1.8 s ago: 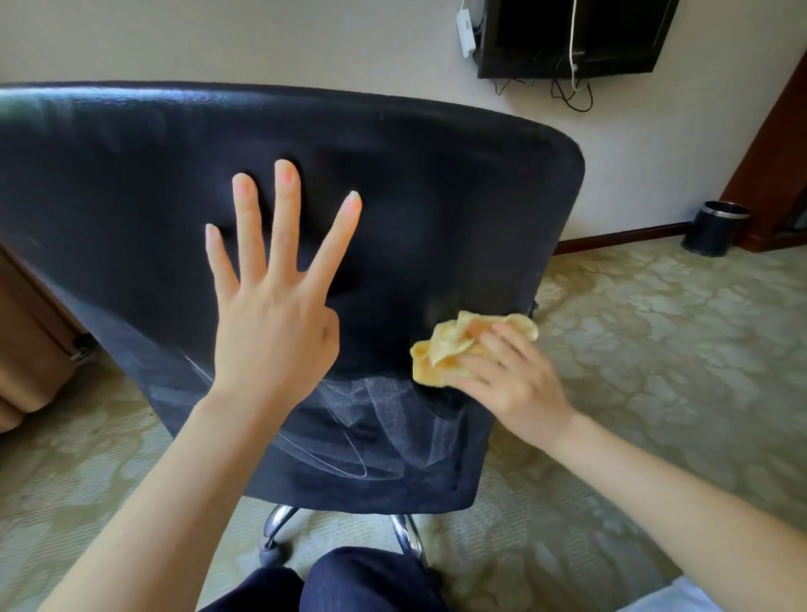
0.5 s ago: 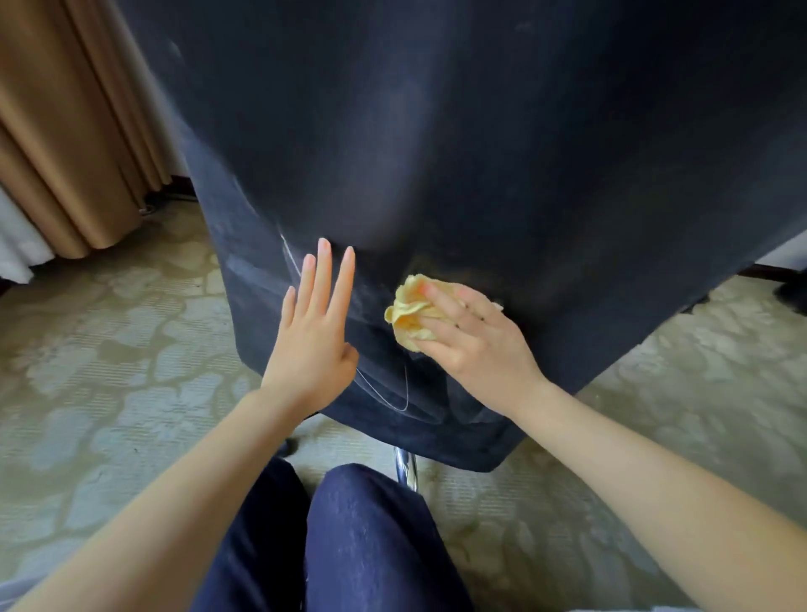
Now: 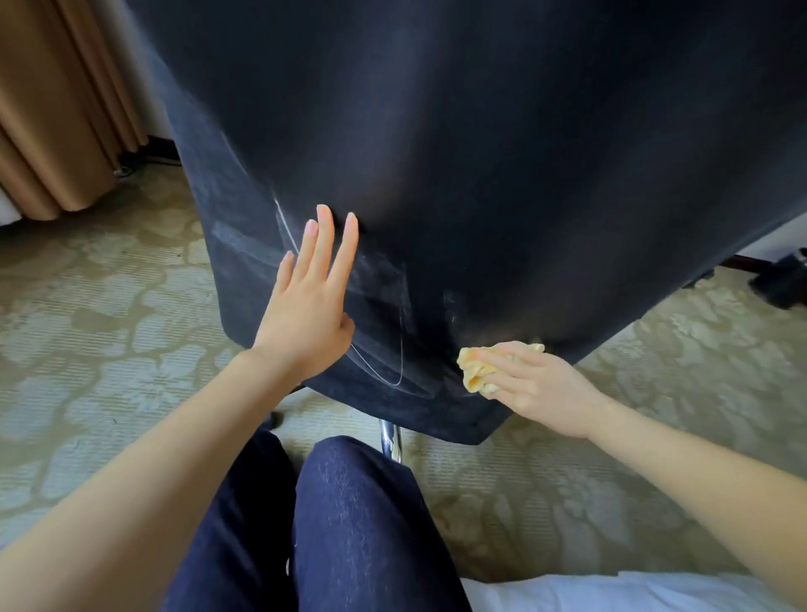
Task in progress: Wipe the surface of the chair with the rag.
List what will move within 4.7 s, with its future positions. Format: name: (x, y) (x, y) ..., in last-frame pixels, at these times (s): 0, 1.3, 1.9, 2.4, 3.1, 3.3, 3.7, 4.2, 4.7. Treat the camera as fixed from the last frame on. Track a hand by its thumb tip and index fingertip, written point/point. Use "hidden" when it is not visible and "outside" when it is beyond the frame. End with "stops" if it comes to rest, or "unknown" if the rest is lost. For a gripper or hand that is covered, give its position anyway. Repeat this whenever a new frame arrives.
yellow rag: (488, 367) (479, 365) (442, 342) (353, 319) (396, 374) (394, 357) (344, 326) (338, 370) (383, 380)
left hand: (333, 309)/(347, 215) (349, 321)/(357, 226) (419, 311)/(427, 323) (314, 266)/(345, 289) (373, 347)/(386, 337) (345, 327)/(362, 322) (362, 253)/(390, 248) (324, 292)/(338, 289) (332, 419)/(359, 405)
right hand: (500, 370)/(494, 376) (498, 394)/(485, 396) (441, 334)/(431, 289) (430, 334)/(440, 293) (409, 343)/(395, 333) (430, 357)/(424, 337) (405, 358)/(416, 310) (368, 348)/(370, 355) (406, 339)/(372, 347)

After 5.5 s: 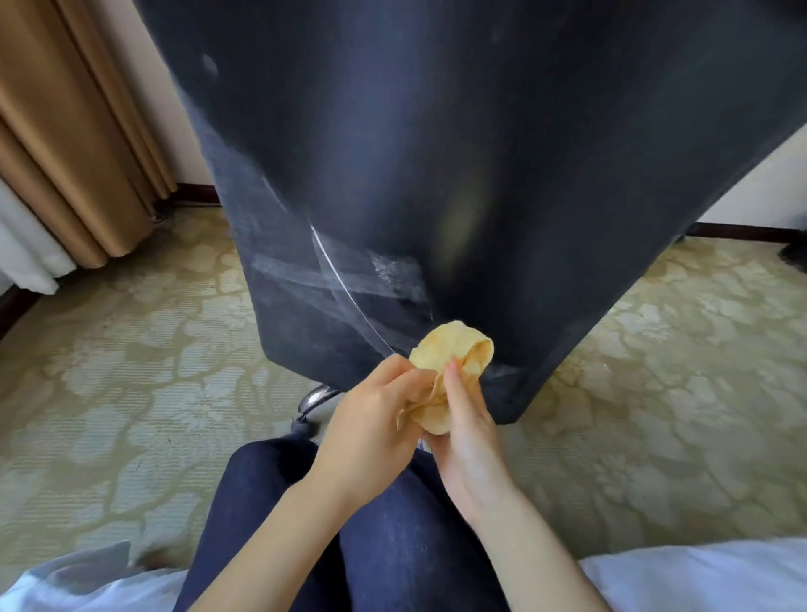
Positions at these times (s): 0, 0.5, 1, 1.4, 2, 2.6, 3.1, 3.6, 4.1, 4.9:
yellow rag: (449, 366) (506, 224) (435, 268) (479, 327) (449, 186) (377, 299) (454, 280) (337, 165) (360, 289) (336, 144)
left hand: (414, 410)/(445, 383) (393, 356)/(398, 300) (369, 295)/(345, 215) (355, 300)/(348, 220) (323, 299)/(336, 226) (306, 309)/(308, 238) (283, 278)/(303, 194) (279, 238)/(206, 153) (273, 251)/(214, 160) (289, 277)/(232, 180)
right hand: (448, 358)/(424, 342) (470, 253)/(449, 217) (428, 305)/(405, 263) (501, 330)/(468, 328) (451, 200)/(407, 176) (380, 311)/(353, 292) (458, 280)/(426, 275) (330, 181)/(294, 163) (366, 296)/(336, 279) (329, 157)/(294, 147)

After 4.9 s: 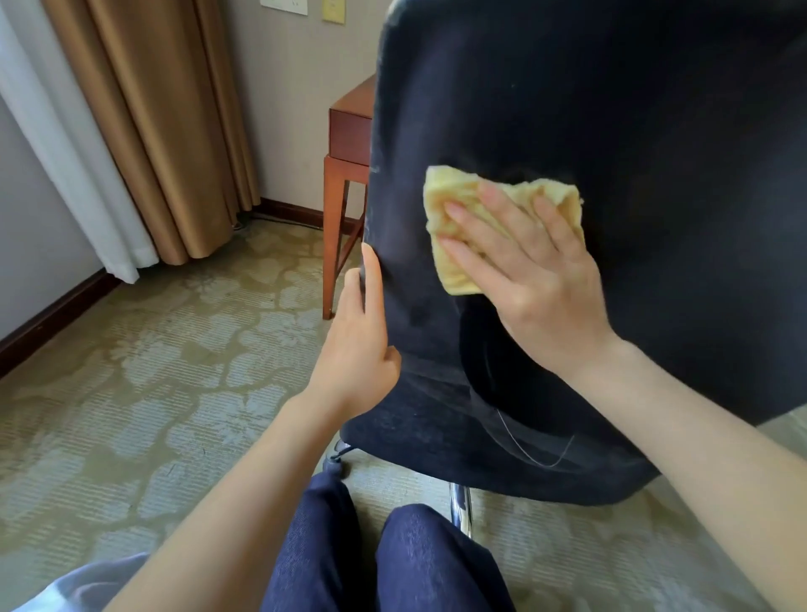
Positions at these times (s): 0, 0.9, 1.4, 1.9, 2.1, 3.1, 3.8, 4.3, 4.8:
yellow rag: (496, 227) (493, 388) (459, 211) (385, 219) (373, 275) (436, 295) (351, 338) (458, 398) (390, 307)
left hand: (390, 340)/(364, 238) (371, 340)/(360, 244) (372, 348)/(363, 240) (338, 353)/(341, 257) (326, 382)/(327, 307) (326, 330)/(341, 255) (294, 331)/(339, 271) (299, 335)/(342, 264) (313, 349)/(335, 275)
right hand: (483, 238)/(449, 223) (513, 413)/(485, 403) (468, 226)/(429, 220) (371, 234)/(347, 221) (368, 292)/(347, 281) (437, 300)/(409, 296) (355, 361)/(336, 337) (466, 419)/(441, 397) (385, 324)/(367, 311)

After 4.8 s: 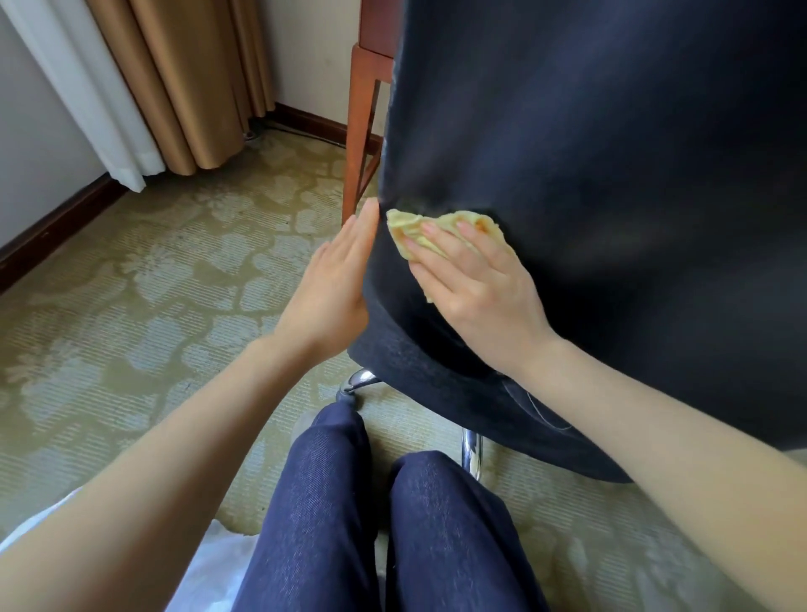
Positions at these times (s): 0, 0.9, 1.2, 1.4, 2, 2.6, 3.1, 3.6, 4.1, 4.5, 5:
yellow rag: (440, 242) (579, 377) (599, 305) (548, 285) (518, 414) (633, 368) (514, 362) (622, 462) outside outside (676, 481)
left hand: (339, 287)/(371, 195) (435, 369)/(454, 280) (429, 362)/(452, 276) (426, 351)/(440, 264) (467, 376)/(493, 283) (477, 374)/(495, 283) (463, 353)/(467, 261) (517, 402)/(511, 303) (596, 409)/(583, 307) (645, 404)/(662, 296) (630, 405)/(667, 296)
right hand: (432, 263)/(409, 245) (581, 387)/(558, 372) (583, 317)/(553, 313) (528, 299)/(502, 288) (530, 446)/(505, 421) (643, 376)/(599, 367) (509, 400)/(490, 366) (658, 498)/(628, 475) outside outside (678, 493)/(660, 475)

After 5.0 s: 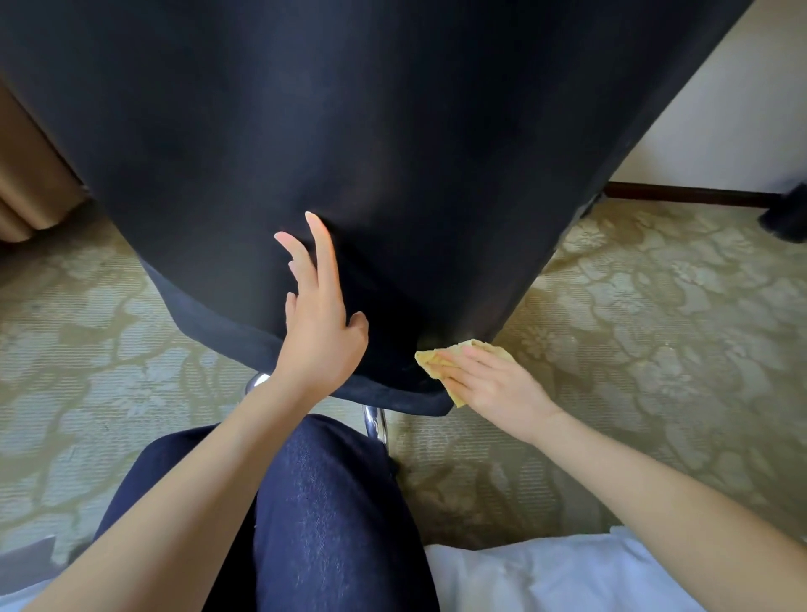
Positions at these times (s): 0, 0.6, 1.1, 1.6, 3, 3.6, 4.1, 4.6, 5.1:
yellow rag: (456, 366) (382, 176) (119, 171) (143, 268) (152, 291) (226, 345) (148, 271) (210, 343) (287, 369)
left hand: (350, 309)/(307, 207) (288, 324)/(274, 225) (138, 350)/(94, 282) (112, 347)/(78, 270) (158, 361)/(147, 334) (212, 365)/(195, 341) (188, 373)/(172, 352) (175, 379)/(158, 356) (229, 354)/(199, 309)
right hand: (462, 376)/(443, 365) (396, 181)/(357, 157) (132, 189)/(98, 162) (158, 297)/(129, 274) (154, 310)/(151, 298) (238, 361)/(220, 346) (146, 283)/(143, 272) (218, 368)/(199, 355) (301, 393)/(278, 384)

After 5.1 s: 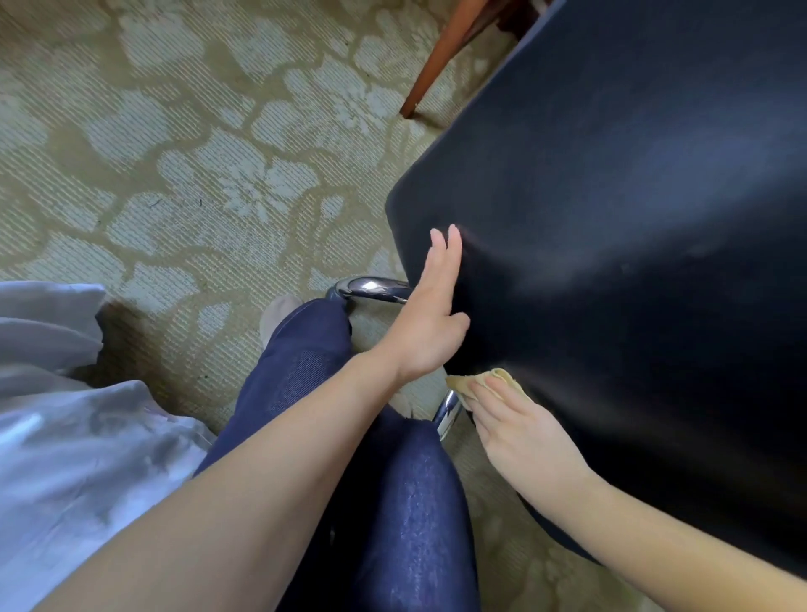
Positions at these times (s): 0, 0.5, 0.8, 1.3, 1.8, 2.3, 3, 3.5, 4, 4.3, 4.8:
yellow rag: (482, 386) (497, 296) (485, 331) (525, 490) (620, 525) (637, 431) (609, 538) outside (782, 466) (636, 509) outside
left hand: (444, 324)/(450, 233) (417, 314)/(454, 226) (434, 345)/(478, 249) (457, 366)/(504, 265) (483, 389)/(519, 282) (528, 423)/(596, 306) (518, 421)/(583, 305) (577, 444)/(691, 322) (594, 429)/(803, 320) (596, 425)/(785, 308) (755, 541)/outside
right hand: (481, 434)/(458, 393) (482, 343)/(464, 290) (459, 378)/(446, 339) (549, 526)/(513, 486) (652, 579)/(629, 544) (634, 472)/(611, 430) outside/(623, 587) outside (744, 497)/(711, 464) (636, 541)/(624, 533) outside

